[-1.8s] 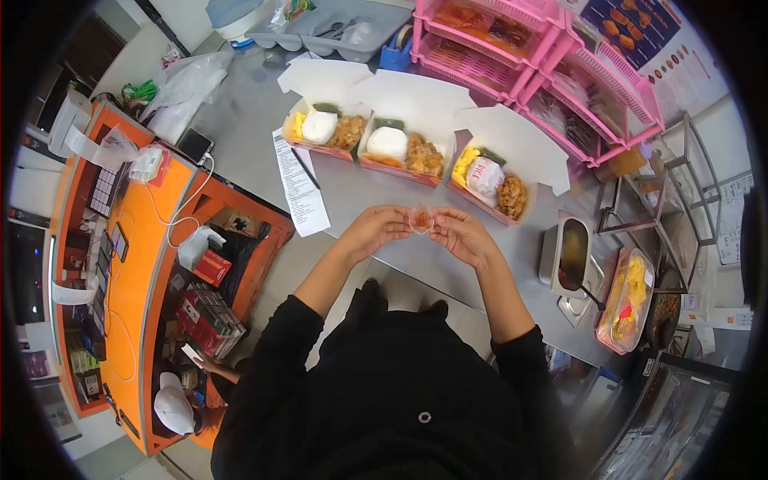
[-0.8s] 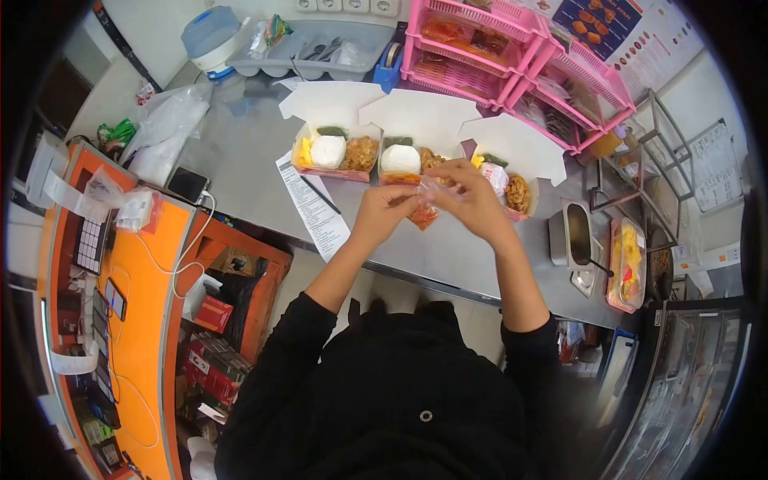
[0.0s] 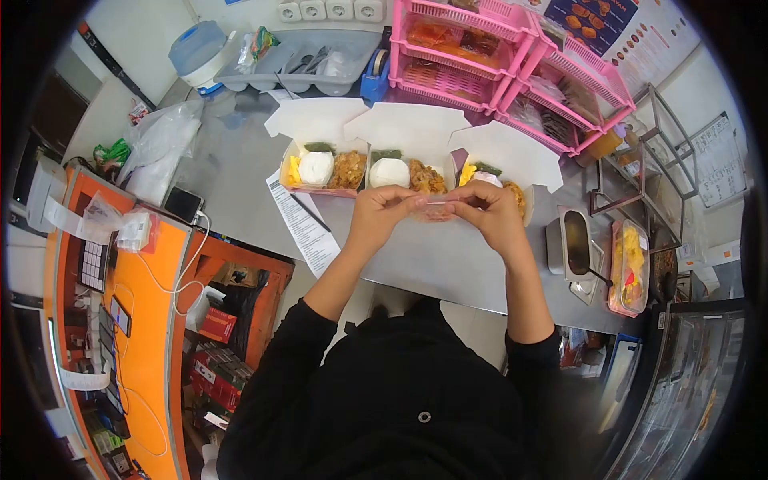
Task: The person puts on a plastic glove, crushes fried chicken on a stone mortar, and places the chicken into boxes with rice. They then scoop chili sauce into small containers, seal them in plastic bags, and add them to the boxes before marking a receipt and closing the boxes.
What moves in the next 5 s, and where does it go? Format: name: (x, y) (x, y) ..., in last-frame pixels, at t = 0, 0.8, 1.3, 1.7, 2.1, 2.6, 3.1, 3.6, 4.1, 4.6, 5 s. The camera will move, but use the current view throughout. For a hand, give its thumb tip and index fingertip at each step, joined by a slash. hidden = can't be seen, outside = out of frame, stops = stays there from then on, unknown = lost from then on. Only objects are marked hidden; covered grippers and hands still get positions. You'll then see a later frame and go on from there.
small plastic bag of chili sauce: (434, 208) (477, 243) (489, 208) (491, 209) (497, 211) (497, 211) (497, 211) hidden hidden hidden hidden
stainless steel sauce pan: (571, 244) (571, 244) (571, 244) (571, 244) (571, 244) (571, 244) (572, 235) (675, 176) (671, 128) (676, 142) (676, 142)
stainless steel pan lid: (584, 280) (584, 280) (584, 280) (584, 280) (582, 264) (600, 261) (573, 228) (676, 166) (673, 122) (677, 136) (677, 136)
black ladle: (594, 272) (594, 272) (594, 272) (594, 272) (587, 268) (577, 253) hidden hidden hidden hidden hidden
left hand: (420, 208)/(420, 193) (476, 232)/(475, 232) (481, 201)/(480, 196) (481, 204)/(481, 200) (602, 283)/(613, 274) (588, 276)/(594, 269) (566, 236)/(559, 233) (681, 173)/(675, 163) (671, 122)/(666, 111) (664, 191)/(659, 164) (655, 185)/(650, 164)
right hand: (448, 205)/(448, 197) (484, 234)/(483, 233) (501, 207)/(501, 204) (510, 214)/(512, 212) (586, 279)/(600, 284) (613, 263)/(614, 255) (572, 238)/(578, 231) (693, 186)/(689, 176) (681, 136)/(679, 137) (688, 226)/(692, 225) (689, 227)/(692, 226)

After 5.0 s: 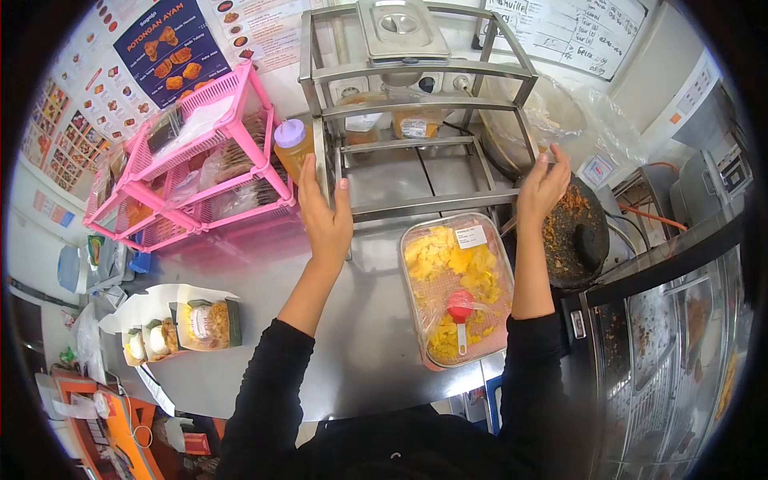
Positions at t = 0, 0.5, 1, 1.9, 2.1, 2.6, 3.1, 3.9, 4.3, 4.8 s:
tiered metal rack: (422, 122) (424, 131) (427, 127) (368, 170) stops
left hand: (344, 181)/(311, 157) (341, 181)/(315, 160) (356, 183)/(322, 164) (321, 385)/(283, 333) (263, 461)/(234, 435) outside/(161, 464) (153, 398)/(148, 394) (146, 389)/(138, 381) (144, 386)/(139, 379) (143, 385)/(131, 375)
right hand: (544, 157)/(557, 147) (514, 245)/(532, 227) (517, 212)/(535, 203) (402, 298)/(401, 283) (229, 429)/(229, 424) (187, 451)/(183, 446) (136, 383)/(135, 382) (135, 364)/(132, 361) (132, 370)/(131, 366) (139, 374)/(140, 374)

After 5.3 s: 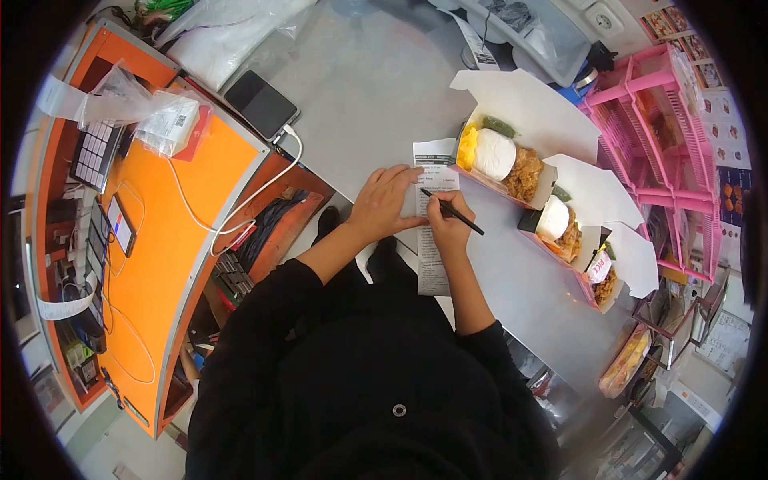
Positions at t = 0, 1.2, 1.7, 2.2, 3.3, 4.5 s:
black pen: (452, 211) (474, 213) (482, 215) (460, 217) (459, 221) (467, 225)
left hand: (422, 218)/(419, 172) (420, 213)/(425, 172) (420, 213)/(424, 172) (424, 215)/(421, 171) (424, 215)/(422, 172) (417, 224)/(415, 194)
right hand: (431, 200)/(434, 202) (457, 200)/(462, 201) (464, 198)/(469, 200) (438, 202)/(442, 205) (437, 208)/(442, 208) (444, 215)/(449, 217)

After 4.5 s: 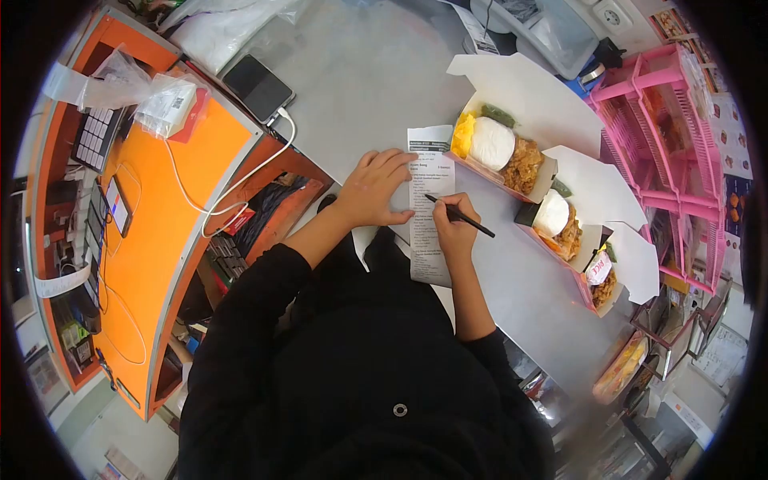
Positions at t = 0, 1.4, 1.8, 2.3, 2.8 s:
long paper receipt: (431, 206) (374, 120) stops
black pen: (460, 215) (371, 100) stops
red meal box with rice and chicken: (500, 151) (495, 152) (449, 134) (444, 140) (460, 147)
left hand: (408, 212)/(407, 181) (350, 114)/(353, 80) (425, 86)/(410, 99) (405, 106)/(403, 90) (426, 132)/(412, 91)
right hand: (436, 204)/(441, 206) (441, 160)/(446, 155) (495, 169)/(510, 163) (486, 190)/(501, 169) (517, 191)/(509, 173)

